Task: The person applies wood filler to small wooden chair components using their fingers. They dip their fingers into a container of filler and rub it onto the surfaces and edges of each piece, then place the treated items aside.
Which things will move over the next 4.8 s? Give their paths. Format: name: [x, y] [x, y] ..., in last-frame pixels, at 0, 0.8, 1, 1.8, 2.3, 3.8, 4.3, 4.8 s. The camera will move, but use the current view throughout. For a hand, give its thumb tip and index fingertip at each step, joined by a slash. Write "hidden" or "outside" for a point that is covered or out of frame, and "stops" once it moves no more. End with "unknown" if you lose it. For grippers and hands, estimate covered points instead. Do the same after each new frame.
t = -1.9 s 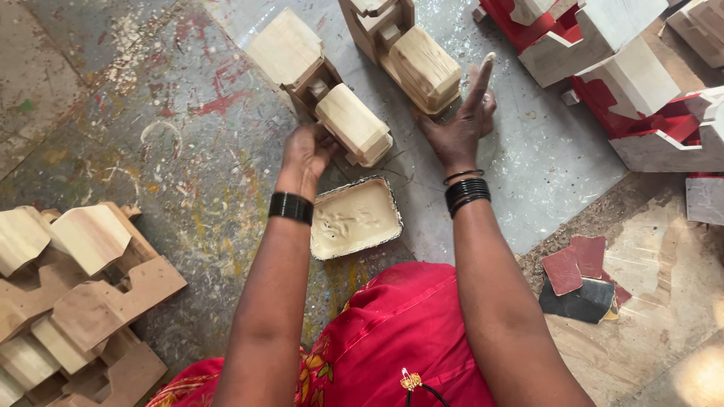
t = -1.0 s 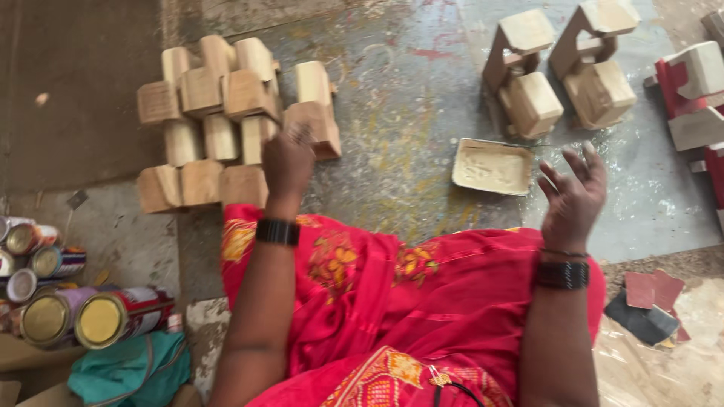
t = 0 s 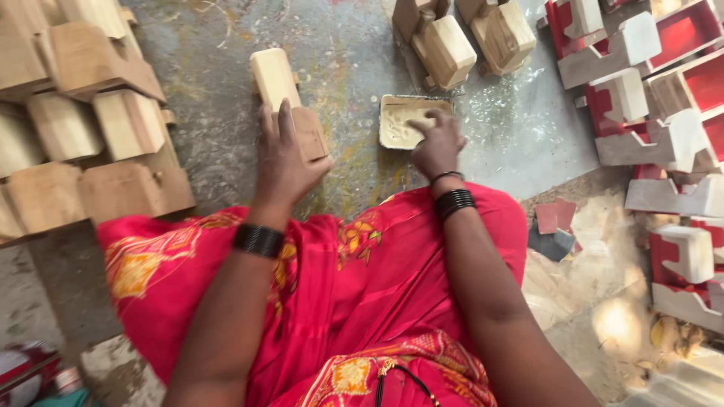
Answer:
left hand: [328, 161]/[281, 101] [272, 167]/[266, 112] [272, 152]/[267, 121] [270, 139]/[265, 114] [258, 127]/[254, 110] [255, 124]/[252, 105] [255, 118]/[253, 102] [246, 111]/[239, 95]
right hand: [425, 141]/[408, 119] [396, 148]/[385, 117] [361, 148]/[329, 124] [349, 139]/[320, 121] [351, 142]/[319, 132] [372, 142]/[330, 139] [366, 142]/[330, 130] [296, 163]/[274, 122]

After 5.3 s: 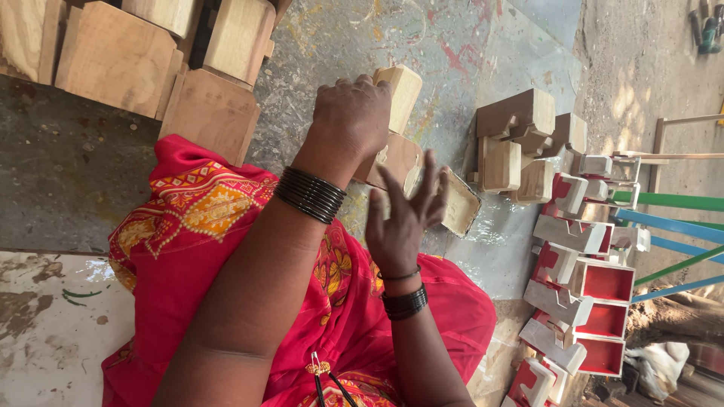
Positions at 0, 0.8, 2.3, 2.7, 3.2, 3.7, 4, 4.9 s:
right hand: [374, 188]/[384, 164] [380, 172]/[388, 145] [373, 202]/[377, 177] [378, 198]/[380, 176] [419, 182]/[390, 169] [423, 186]/[423, 156] [428, 190]/[427, 158] [465, 209]/[427, 171]

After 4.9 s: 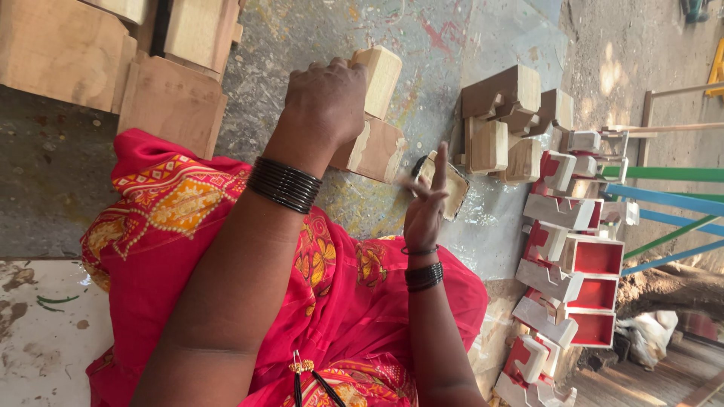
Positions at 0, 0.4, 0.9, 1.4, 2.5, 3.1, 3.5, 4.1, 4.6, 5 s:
unpainted wooden toy truck cab with brown roof: [371, 116] [370, 117] [372, 116] [370, 117] [371, 117] [366, 116] [375, 139] [372, 113] [370, 117] [375, 121]
left hand: [349, 106]/[350, 79] [350, 109]/[351, 83] [350, 109]/[353, 82] [352, 107]/[352, 84] [352, 109]/[353, 86] [328, 177]/[347, 125] [373, 197]/[367, 133] [368, 130]/[358, 123] [371, 131]/[358, 123] [377, 140]/[360, 125]
right hand: [449, 191]/[410, 154] [451, 180]/[422, 144] [432, 179]/[409, 156] [425, 180]/[410, 144] [439, 195]/[407, 167] [511, 256]/[498, 233] [497, 236]/[480, 214] [482, 216]/[454, 199] [417, 205]/[413, 179] [419, 184]/[410, 168]

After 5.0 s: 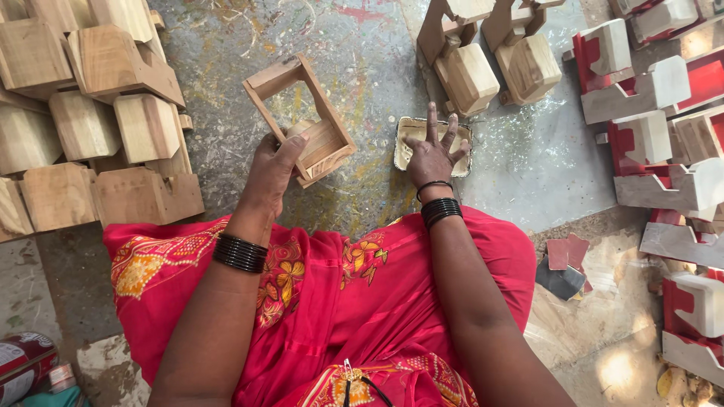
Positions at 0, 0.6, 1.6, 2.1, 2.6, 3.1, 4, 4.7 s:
unpainted wooden toy truck cab with brown roof: [300, 121] [327, 128] [332, 113] [334, 110] [335, 110] [335, 110] [334, 106] [337, 119]
left hand: [300, 137]/[298, 131] [328, 144]/[321, 133] [330, 125]/[311, 109] [329, 124]/[312, 109] [339, 116]/[322, 111] [340, 115]/[323, 110] [334, 115]/[318, 111] [329, 131]/[321, 116]
right hand: [418, 150]/[402, 140] [438, 152]/[435, 132] [397, 182]/[379, 159] [396, 183]/[379, 163] [367, 205]/[335, 166] [367, 193]/[332, 177] [407, 193]/[390, 140] [455, 170]/[434, 141]

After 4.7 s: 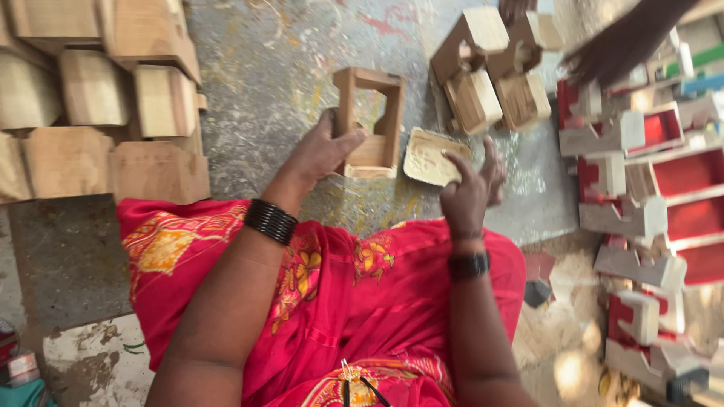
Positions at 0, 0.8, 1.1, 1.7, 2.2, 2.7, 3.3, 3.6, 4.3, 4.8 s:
unpainted wooden toy truck cab with brown roof: [369, 123] [371, 130] [376, 139] [375, 138] [373, 137] [377, 138] [378, 135] [380, 137] [379, 132] [371, 134]
left hand: [364, 134]/[350, 118] [365, 140]/[349, 121] [377, 150]/[354, 123] [384, 152]/[352, 121] [386, 151]/[351, 115] [389, 152]/[353, 116] [390, 147]/[357, 121] [393, 150]/[361, 126] [390, 141]/[358, 121] [391, 142]/[358, 120]
right hand: [459, 185]/[444, 156] [438, 168]/[439, 148] [446, 163]/[441, 128] [410, 138]/[383, 92] [423, 130]/[383, 90] [412, 118]/[399, 92] [431, 119]/[416, 88] [416, 125]/[402, 93] [437, 111]/[413, 77] [420, 112]/[397, 64]

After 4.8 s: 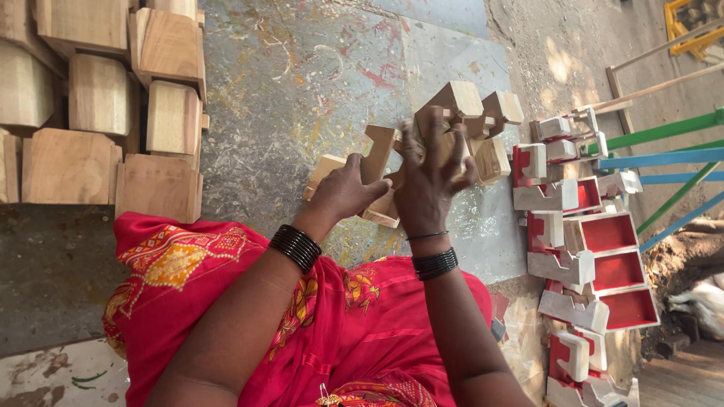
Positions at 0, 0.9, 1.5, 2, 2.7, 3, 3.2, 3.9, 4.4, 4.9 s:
unpainted wooden toy truck cab with brown roof: [369, 176] [372, 176] [369, 178] [374, 181] [370, 179] [372, 182] [370, 184] [369, 182] [365, 193] [366, 202]
left hand: [388, 186]/[356, 161] [370, 180]/[349, 167] [367, 183]/[351, 167] [372, 184]/[357, 166] [368, 182]/[354, 166] [369, 186]/[356, 167] [366, 188]/[355, 168] [366, 184]/[353, 167] [355, 202]/[347, 174] [354, 215]/[350, 181]
right hand: [419, 164]/[407, 122] [415, 210]/[404, 190] [410, 210]/[397, 201] [430, 195]/[428, 157] [422, 194]/[420, 150] [421, 190]/[424, 143] [425, 187]/[415, 149] [422, 181]/[405, 157] [437, 196]/[434, 169] [419, 218]/[420, 193]

